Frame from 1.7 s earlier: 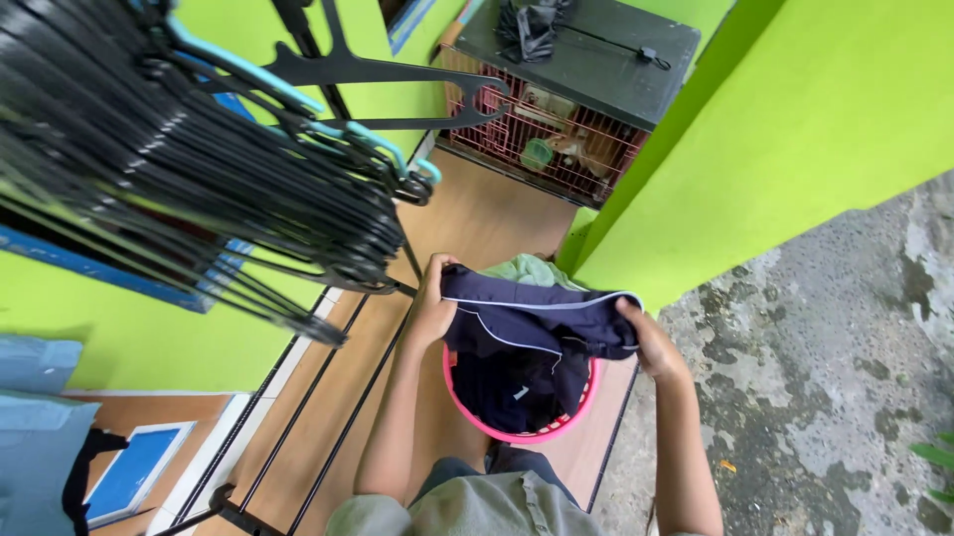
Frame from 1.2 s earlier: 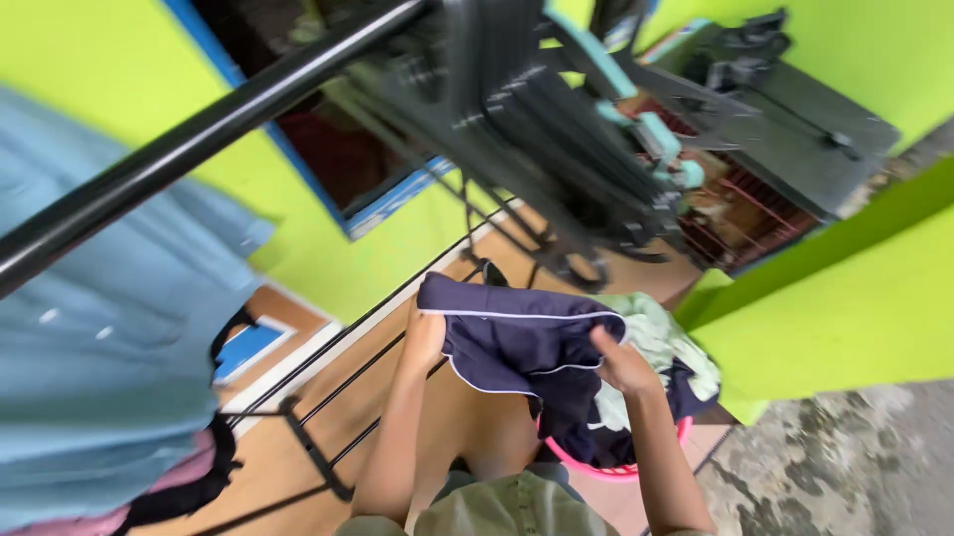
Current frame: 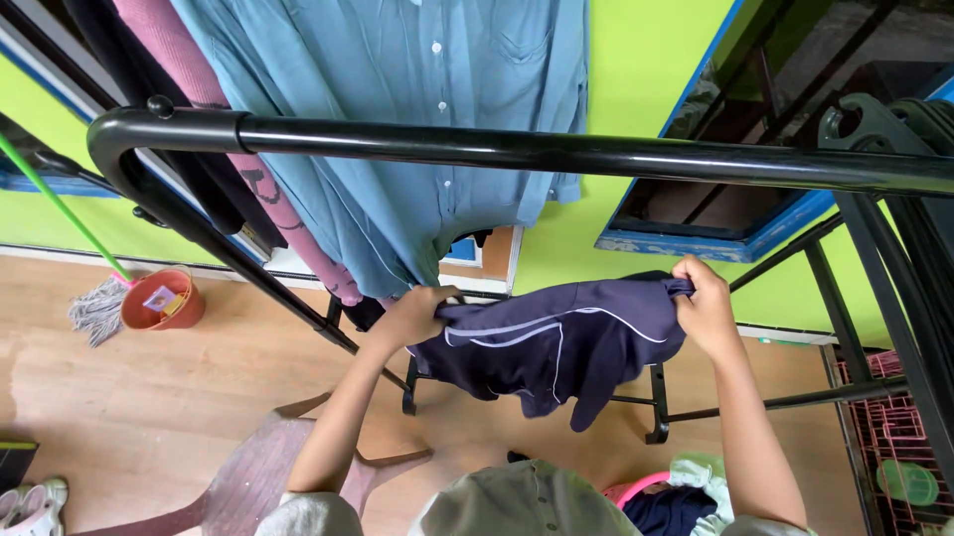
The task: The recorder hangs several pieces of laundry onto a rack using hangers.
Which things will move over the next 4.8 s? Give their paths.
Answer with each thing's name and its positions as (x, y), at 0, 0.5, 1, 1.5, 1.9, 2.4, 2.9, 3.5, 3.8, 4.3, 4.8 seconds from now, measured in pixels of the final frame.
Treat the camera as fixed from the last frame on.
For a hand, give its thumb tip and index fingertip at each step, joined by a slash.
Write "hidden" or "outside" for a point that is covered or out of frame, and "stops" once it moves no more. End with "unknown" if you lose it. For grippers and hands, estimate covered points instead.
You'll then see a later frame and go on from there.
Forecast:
navy shirt with white piping: (555, 342) (544, 347) (564, 350) (609, 374) (554, 380) (509, 363) (498, 337) (474, 343) (481, 331) (488, 334) (515, 337)
black plastic hanger: hidden hidden hidden hidden outside outside (893, 292) (692, 352) (618, 326) (613, 337) (594, 320)
left hand: (454, 331)/(471, 298) (444, 293)/(438, 296) (491, 296)/(486, 298) (554, 334)/(577, 338) (527, 314)/(514, 342) (504, 299)/(485, 321) (485, 295)/(478, 297) (445, 305)/(455, 264) (462, 306)/(480, 264) (450, 288)/(476, 225) (525, 277)/(547, 235)
right hand: (681, 292)/(681, 283) (662, 299)/(654, 287) (657, 292)/(648, 292) (645, 353)/(637, 345) (920, 361)/outside outside (892, 397)/(922, 393) (737, 376)/(752, 365) (665, 350)/(670, 334) (654, 365)/(659, 356) (619, 346)/(625, 337)

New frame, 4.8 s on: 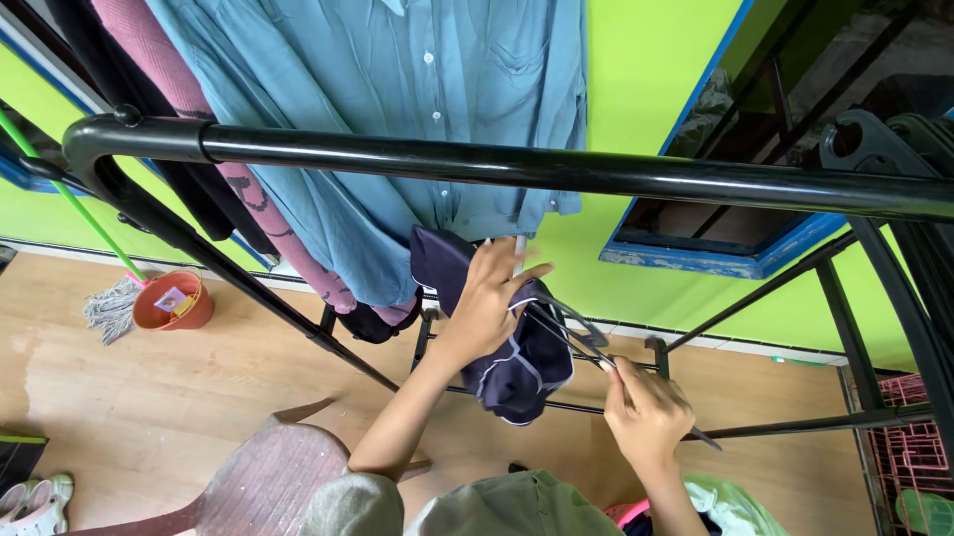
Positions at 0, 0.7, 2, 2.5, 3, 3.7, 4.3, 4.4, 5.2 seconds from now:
navy shirt with white piping: (507, 354) (466, 349) (498, 359) (528, 362) (518, 373) (527, 361) (540, 390) (539, 393) (534, 386)
black plastic hanger: (589, 339) (579, 309) (488, 322) (485, 332) (503, 347) (525, 320) (553, 316) (552, 319) (539, 327)
left hand: (520, 293)/(542, 254) (531, 301)/(542, 276) (464, 326)/(447, 312) (456, 342)/(471, 329) (471, 360)/(483, 341) (477, 340)/(500, 319) (503, 325)/(454, 325) (511, 335)/(469, 309) (496, 329)/(458, 316)
right hand: (614, 367)/(620, 358) (579, 381)/(587, 387) (611, 343)/(614, 324) (650, 321)/(652, 304) (652, 319)/(648, 304) (630, 321)/(640, 311) (620, 336)/(627, 330) (624, 330)/(623, 328) (582, 364)/(603, 328)

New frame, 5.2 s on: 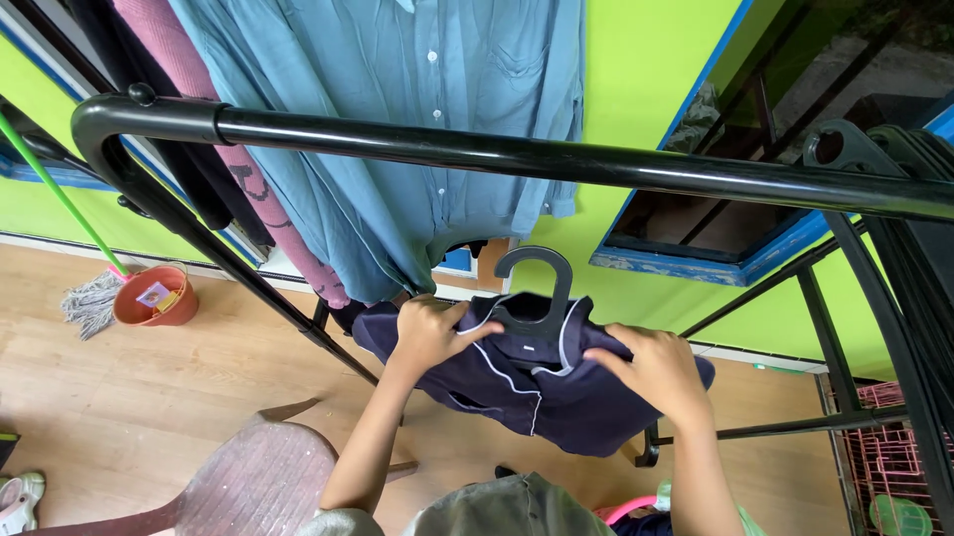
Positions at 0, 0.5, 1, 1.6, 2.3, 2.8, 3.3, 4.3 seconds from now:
navy shirt with white piping: (537, 387) (532, 373) (544, 370) (524, 343) (554, 333) (538, 324) (545, 349) (528, 321)
black plastic hanger: (543, 328) (550, 315) (563, 318) (557, 291) (545, 257) (562, 261) (567, 286) (566, 256)
left hand: (499, 329)/(460, 316) (491, 278)/(488, 234) (512, 328)/(479, 315) (493, 299)/(471, 276) (487, 276)/(445, 284) (503, 278)/(462, 265) (515, 305)/(471, 278) (316, 240)/(320, 228)
right hand: (585, 365)/(606, 330) (582, 342)/(600, 319) (616, 295)/(629, 282) (599, 306)/(641, 305) (627, 312)/(673, 287) (548, 320)/(556, 327) (585, 292)/(606, 273) (675, 279)/(748, 286)

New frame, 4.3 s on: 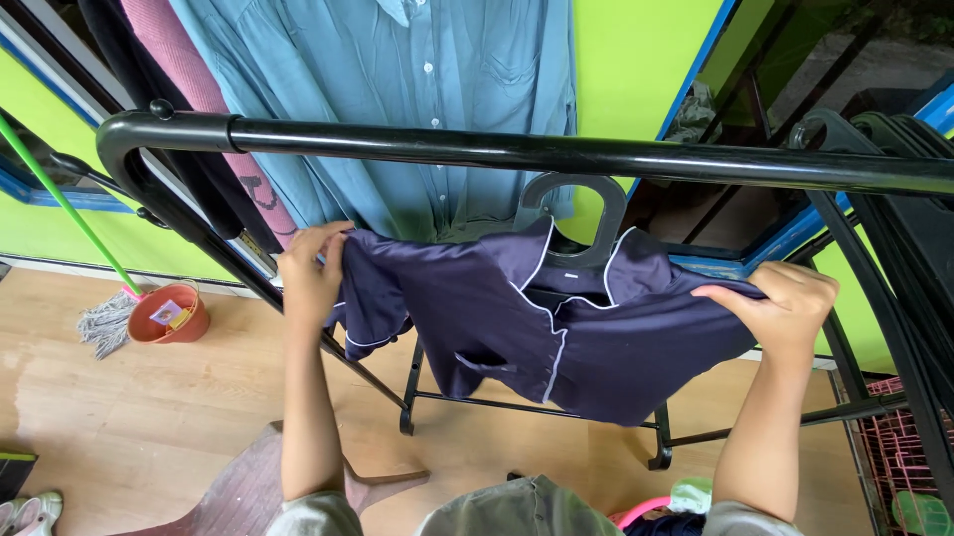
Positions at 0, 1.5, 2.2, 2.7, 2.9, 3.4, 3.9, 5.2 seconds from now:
navy shirt with white piping: (544, 325) (546, 335) (567, 326) (559, 308) (571, 319) (580, 323) (560, 302) (573, 353)
black plastic hanger: (584, 262) (570, 269) (594, 249) (661, 241) (647, 242) (631, 222) (649, 231) (625, 271)
left hand: (342, 238)/(346, 226) (464, 271)/(448, 253) (458, 302)/(448, 292) (534, 387)/(552, 382) (516, 328)/(512, 306) (580, 383)/(614, 377) (604, 439)/(632, 442) (524, 360)/(533, 351)
right hand: (694, 289)/(770, 298) (648, 297)/(664, 271) (686, 275)/(707, 265) (751, 261)/(775, 264) (740, 272)/(765, 265) (725, 261)/(742, 254) (740, 272)/(761, 269) (711, 296)/(739, 282)

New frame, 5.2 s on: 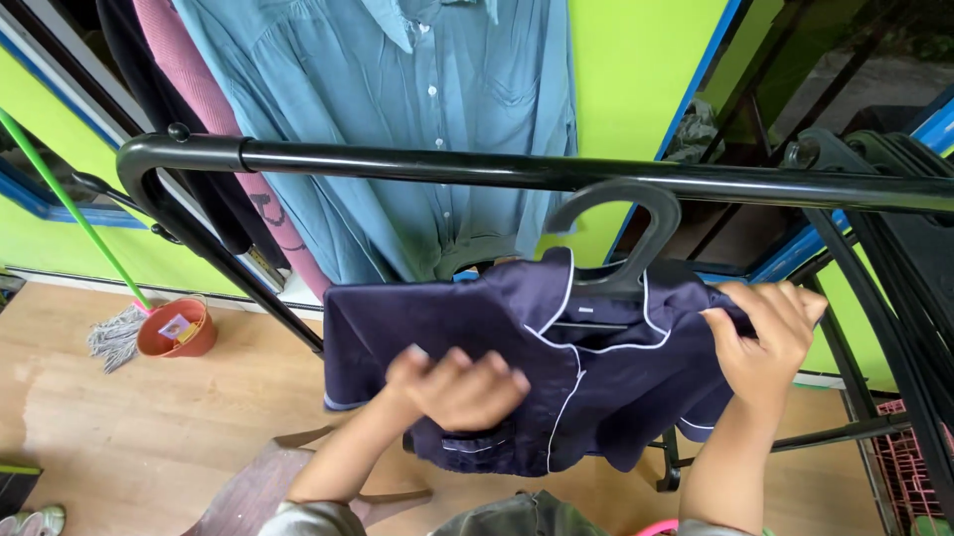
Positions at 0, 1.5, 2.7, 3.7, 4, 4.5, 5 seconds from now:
navy shirt with white piping: (563, 369) (557, 398) (480, 237) (424, 87) (428, 84) (456, 129) (456, 129)
black plastic hanger: (611, 286) (596, 323) (490, 94) outside outside outside outside
left hand: (511, 378)/(519, 369) (479, 324)/(456, 312) (386, 143)/(357, 111) outside outside (381, 101)/(324, 53) (451, 200)/(408, 158)
right hand: (696, 308)/(722, 293) (537, 360)/(554, 344) (599, 148)/(607, 128) outside outside (503, 37)/outside (533, 170)/(563, 120)

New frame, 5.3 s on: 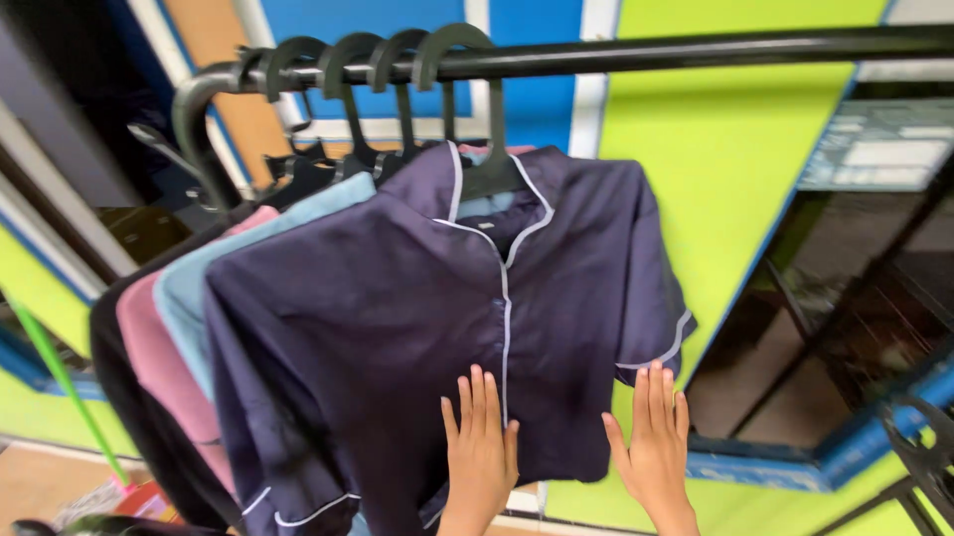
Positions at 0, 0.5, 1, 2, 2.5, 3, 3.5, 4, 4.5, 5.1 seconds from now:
left hand: (515, 424)/(484, 380) (691, 501)/(685, 438) outside outside outside outside outside outside outside outside
right hand: (607, 415)/(644, 370) (766, 532)/(841, 508) outside unknown

